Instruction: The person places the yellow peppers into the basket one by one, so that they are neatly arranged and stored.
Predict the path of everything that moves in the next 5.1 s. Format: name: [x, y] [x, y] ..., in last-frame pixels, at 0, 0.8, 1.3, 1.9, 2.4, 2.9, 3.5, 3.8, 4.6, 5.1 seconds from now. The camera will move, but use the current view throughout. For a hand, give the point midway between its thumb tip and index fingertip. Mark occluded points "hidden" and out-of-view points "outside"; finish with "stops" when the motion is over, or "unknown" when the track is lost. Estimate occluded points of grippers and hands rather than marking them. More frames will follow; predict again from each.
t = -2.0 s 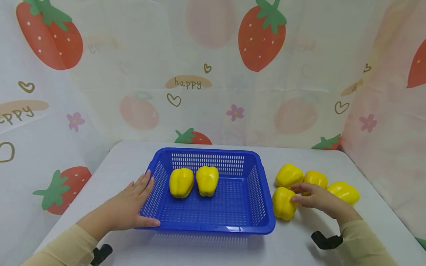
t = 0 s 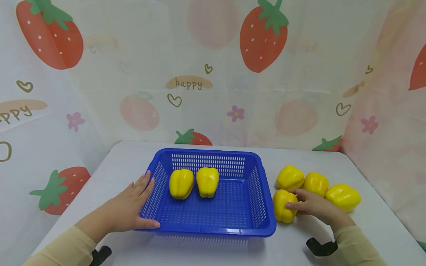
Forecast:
yellow bell pepper: [285, 206] [285, 207] [285, 207] [286, 207] [288, 204] [292, 195] [293, 184] [292, 179] [275, 161] [253, 161]
right hand: [277, 194] [276, 195] [276, 195] [279, 196] [281, 192] [287, 184] [287, 176] [286, 172] [270, 156] [248, 155]

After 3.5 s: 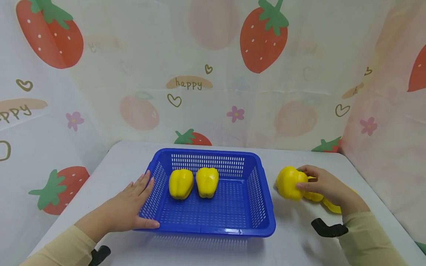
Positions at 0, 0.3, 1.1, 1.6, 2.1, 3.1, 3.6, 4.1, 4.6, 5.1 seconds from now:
yellow bell pepper: [293, 185] [291, 180] [275, 162] [252, 161] [237, 163] [226, 170] [227, 171] [226, 176] [226, 181] [226, 182]
right hand: [286, 176] [285, 172] [269, 156] [248, 155] [232, 156] [222, 163] [223, 164] [221, 167] [221, 173] [222, 173]

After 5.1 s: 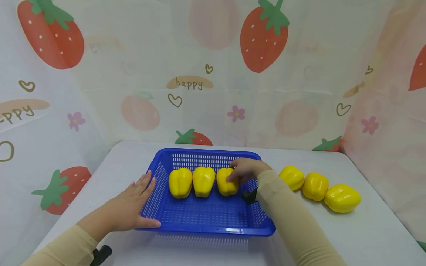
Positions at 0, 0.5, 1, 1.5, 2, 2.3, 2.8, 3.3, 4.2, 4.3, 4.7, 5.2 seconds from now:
right hand: [223, 172] [222, 172] [225, 167] [229, 160] [232, 158] [235, 158] [252, 156] [274, 155] [311, 163] [315, 164] [330, 170] [342, 180]

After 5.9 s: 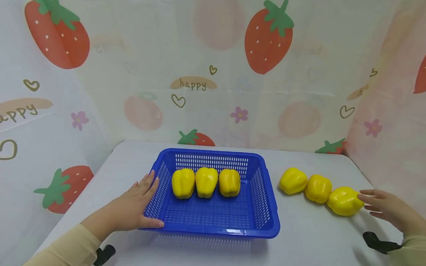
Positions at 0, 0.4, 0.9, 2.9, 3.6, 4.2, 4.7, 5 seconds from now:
yellow bell pepper: [345, 201] [345, 201] hidden [352, 198] [343, 182] [331, 169] [309, 161] [295, 158]

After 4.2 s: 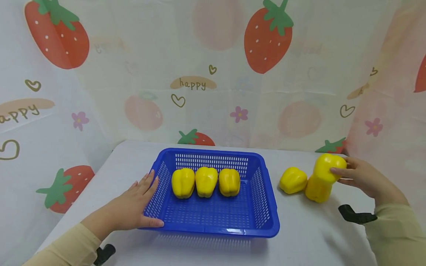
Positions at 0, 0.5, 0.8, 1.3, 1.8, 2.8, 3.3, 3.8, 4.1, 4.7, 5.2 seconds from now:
yellow bell pepper: [329, 168] [307, 160] [293, 157] [265, 158] [246, 158] [202, 178] [192, 184] [186, 196] [183, 200] [183, 206] [184, 208]
right hand: [320, 163] [300, 154] [286, 151] [259, 151] [241, 152] [200, 169] [191, 175] [185, 185] [182, 189] [183, 195] [185, 198]

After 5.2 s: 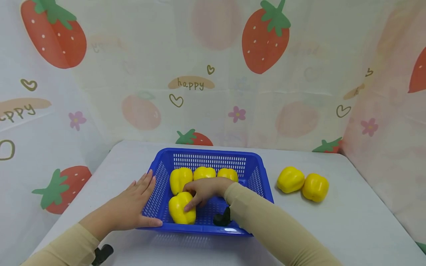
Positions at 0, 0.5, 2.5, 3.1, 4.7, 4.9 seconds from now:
right hand: [183, 198] [184, 198] [197, 175] [217, 164] [298, 156] [307, 159]

